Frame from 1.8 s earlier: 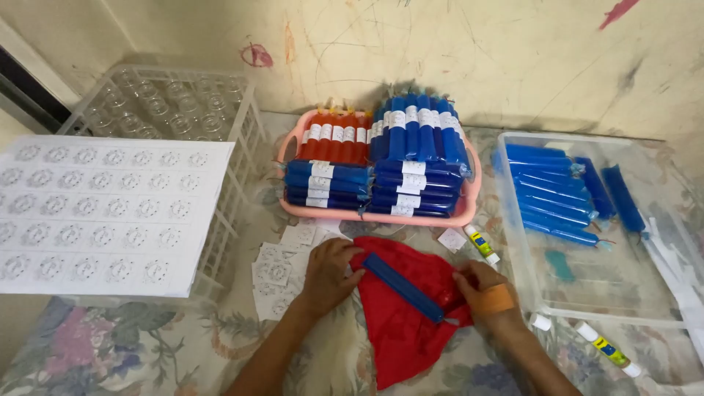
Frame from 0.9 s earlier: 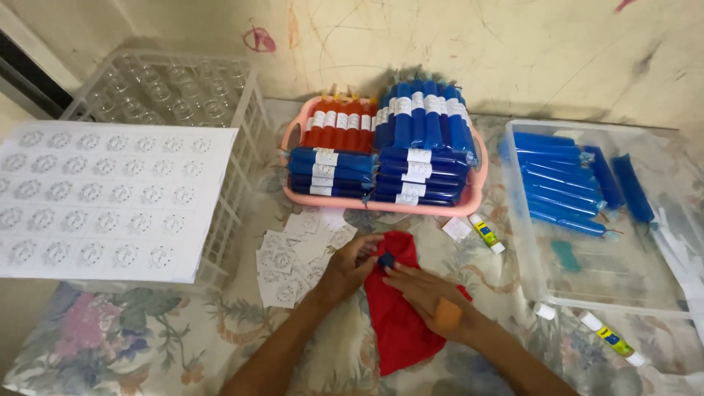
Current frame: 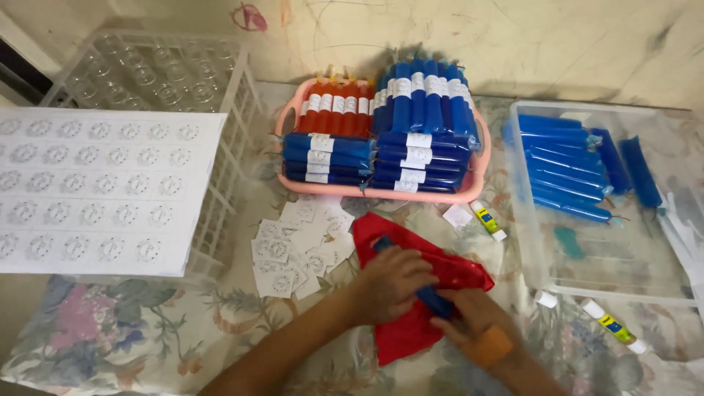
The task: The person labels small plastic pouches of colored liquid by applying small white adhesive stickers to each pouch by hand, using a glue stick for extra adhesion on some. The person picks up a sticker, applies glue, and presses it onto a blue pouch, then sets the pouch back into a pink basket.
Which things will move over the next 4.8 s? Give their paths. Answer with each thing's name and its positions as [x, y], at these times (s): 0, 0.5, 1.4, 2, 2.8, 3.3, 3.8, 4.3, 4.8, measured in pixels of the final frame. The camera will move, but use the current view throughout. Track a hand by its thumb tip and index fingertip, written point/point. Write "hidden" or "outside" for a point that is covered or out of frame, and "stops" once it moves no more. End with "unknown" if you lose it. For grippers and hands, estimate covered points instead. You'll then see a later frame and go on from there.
blue plastic-wrapped candle pouch: [415, 279] [418, 258] [412, 287] stops
yellow and white glue stick: [488, 221] [488, 221] [488, 221] [484, 218] [483, 217] [495, 214] [507, 199] [491, 181] [550, 209]
small white paper label: hidden hidden hidden hidden hidden [292, 212] [320, 173] [409, 168] [422, 183]
left hand: [415, 298]/[435, 279] [423, 260]/[429, 257] [381, 230]/[387, 204] [305, 217]/[299, 204] [323, 219]/[310, 208] [311, 211]/[303, 214] [314, 180]/[304, 174] [405, 170]/[412, 153] [436, 198]/[434, 200]
right hand: [435, 323]/[441, 293] [434, 294]/[450, 252] [438, 270]/[430, 264] [483, 233]/[489, 211] [486, 230]/[490, 210] [498, 222]/[500, 206] [509, 205]/[514, 195] [501, 183]/[493, 165] [573, 204]/[555, 193]

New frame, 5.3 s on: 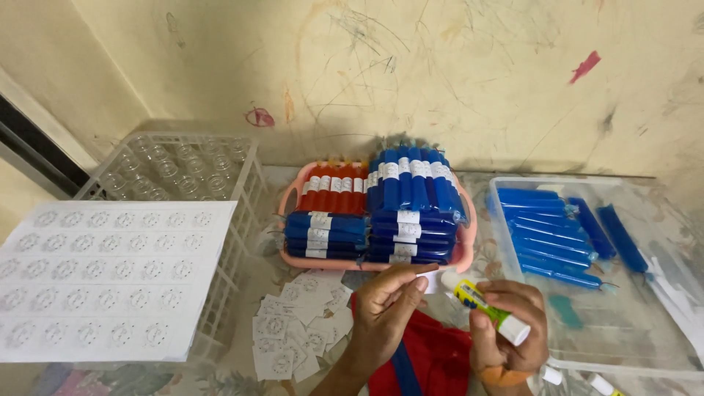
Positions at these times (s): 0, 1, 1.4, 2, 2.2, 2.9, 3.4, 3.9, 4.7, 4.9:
yellow and white glue stick: [485, 307] [463, 292] [459, 292] [473, 278] [477, 276] [465, 276] [458, 277] [455, 281] [466, 269] [451, 276]
small white paper label: [435, 280] [440, 262] [440, 261] [434, 263] [434, 262] [423, 253] [432, 251] [438, 253] [430, 254] [431, 250]
left hand: [423, 281]/[438, 266] [429, 278]/[441, 253] [429, 278]/[440, 254] [424, 271]/[435, 251] [423, 271]/[432, 252] [414, 262]/[421, 243] [406, 263]/[419, 240] [415, 268]/[440, 273] [419, 265]/[432, 250] [422, 267]/[433, 251]
right hand: [476, 309]/[492, 298] [456, 292]/[468, 283] [451, 292]/[462, 284] [468, 275]/[476, 271] [471, 271]/[480, 267] [459, 271]/[467, 266] [450, 273]/[457, 267] [446, 277]/[455, 269] [458, 267]/[469, 260] [442, 274]/[455, 270]

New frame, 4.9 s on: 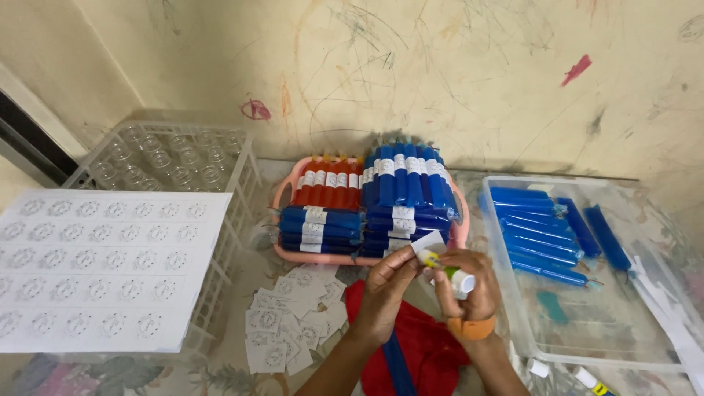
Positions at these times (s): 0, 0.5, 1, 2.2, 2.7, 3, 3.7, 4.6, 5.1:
yellow and white glue stick: [447, 270] [464, 263] [448, 268] [447, 271] [463, 264] [461, 265] [459, 267] [435, 281] [457, 271]
small white paper label: [428, 244] [431, 248] [428, 250] [425, 259] [428, 262] [431, 264] [425, 262] [420, 257] [426, 264]
left hand: [418, 260]/[429, 245] [421, 263]/[428, 247] [415, 263]/[426, 239] [428, 266]/[443, 248] [429, 270]/[447, 250] [431, 274]/[449, 263] [421, 266]/[433, 246] [402, 254]/[430, 239] [414, 260]/[441, 248]
right hand: [438, 268]/[451, 264] [456, 261]/[464, 253] [441, 268]/[448, 260] [442, 271]/[450, 262] [460, 264]/[466, 255] [457, 263]/[464, 254] [451, 264]/[457, 257] [424, 282]/[428, 272] [448, 268]/[455, 260]

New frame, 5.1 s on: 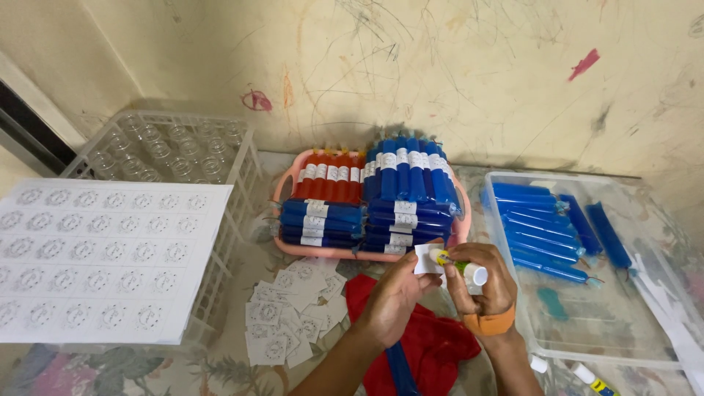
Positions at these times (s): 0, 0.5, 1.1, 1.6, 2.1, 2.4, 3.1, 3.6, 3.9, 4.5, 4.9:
yellow and white glue stick: [459, 266] [447, 269] [457, 266] [461, 262] [448, 265] [449, 265] [477, 258] [457, 286] [460, 285] hidden hidden
small white paper label: [428, 259] [428, 256] [422, 258] [425, 260] [420, 255] [419, 254] [403, 242] [409, 247] [421, 252] [437, 268] [447, 277]
left hand: [416, 255]/[443, 243] [396, 246]/[444, 241] [409, 252]/[432, 242] [413, 257]/[436, 244] [411, 255]/[432, 245] [407, 252]/[431, 235] [385, 242]/[412, 222] [394, 247]/[414, 225] [413, 265]/[430, 237] [442, 286]/[461, 267] [452, 305]/[461, 269]
right hand: [450, 263]/[458, 255] [440, 269]/[447, 259] [448, 265]/[454, 258] [451, 262]/[460, 251] [439, 266]/[447, 257] [441, 263]/[449, 255] [468, 264]/[474, 252] [455, 295]/[460, 283] [461, 287]/[463, 278] [469, 276]/[445, 263] [462, 285]/[462, 279]

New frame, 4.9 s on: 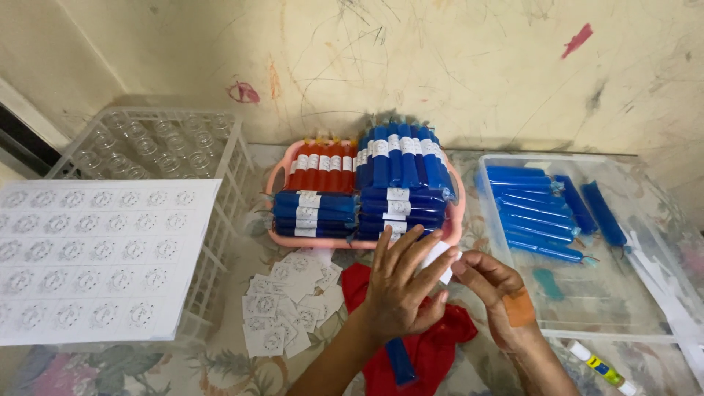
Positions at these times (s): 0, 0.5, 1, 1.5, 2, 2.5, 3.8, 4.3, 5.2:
small white paper label: [440, 262] [443, 258] [440, 260] [405, 301] [387, 315] stops
left hand: [445, 289]/[453, 252] [380, 252]/[370, 208] [381, 252]/[372, 210] [401, 258]/[402, 219] [367, 313]/[370, 293] [374, 318]/[375, 305] [375, 322]/[375, 318] [375, 321]/[375, 315] [363, 322]/[376, 317]
right hand: [455, 269]/[456, 263] [458, 267]/[459, 265] [455, 269]/[456, 267] [419, 297]/[415, 299] [389, 310]/[394, 311] [393, 307]/[397, 309] [390, 313]/[396, 308] [391, 309]/[388, 304] [383, 327]/[393, 314]

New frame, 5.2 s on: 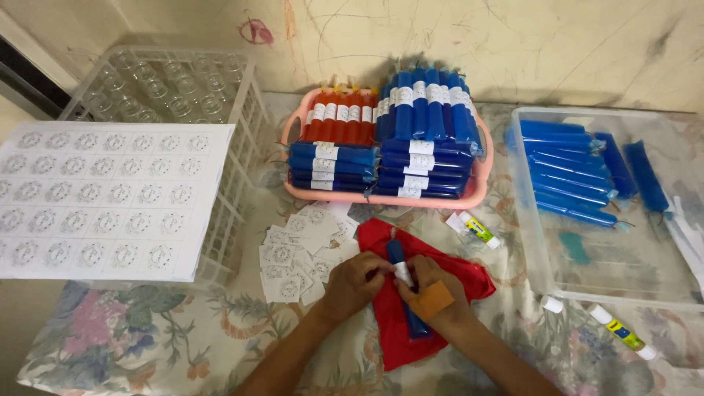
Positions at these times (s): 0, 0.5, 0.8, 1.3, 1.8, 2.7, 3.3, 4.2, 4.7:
blue plastic-wrapped candle pouch: [407, 287] [418, 282] [421, 272] [425, 265] [399, 251] [393, 240] stops
small white paper label: [403, 273] [414, 261] [411, 247] hidden hidden [388, 246] [388, 239] [389, 229] [389, 231]
left hand: [379, 274]/[392, 270] [390, 269]/[400, 266] [400, 244]/[420, 266] [398, 255]/[416, 239] [381, 240]/[387, 239] stops
right hand: [399, 280]/[409, 269] [413, 269]/[411, 263] [416, 255]/[400, 250] [424, 254]/[405, 255] [406, 243]/[391, 248] [397, 254]/[389, 247] [399, 255]/[403, 237] [408, 258]/[389, 229] [402, 260]/[394, 236]

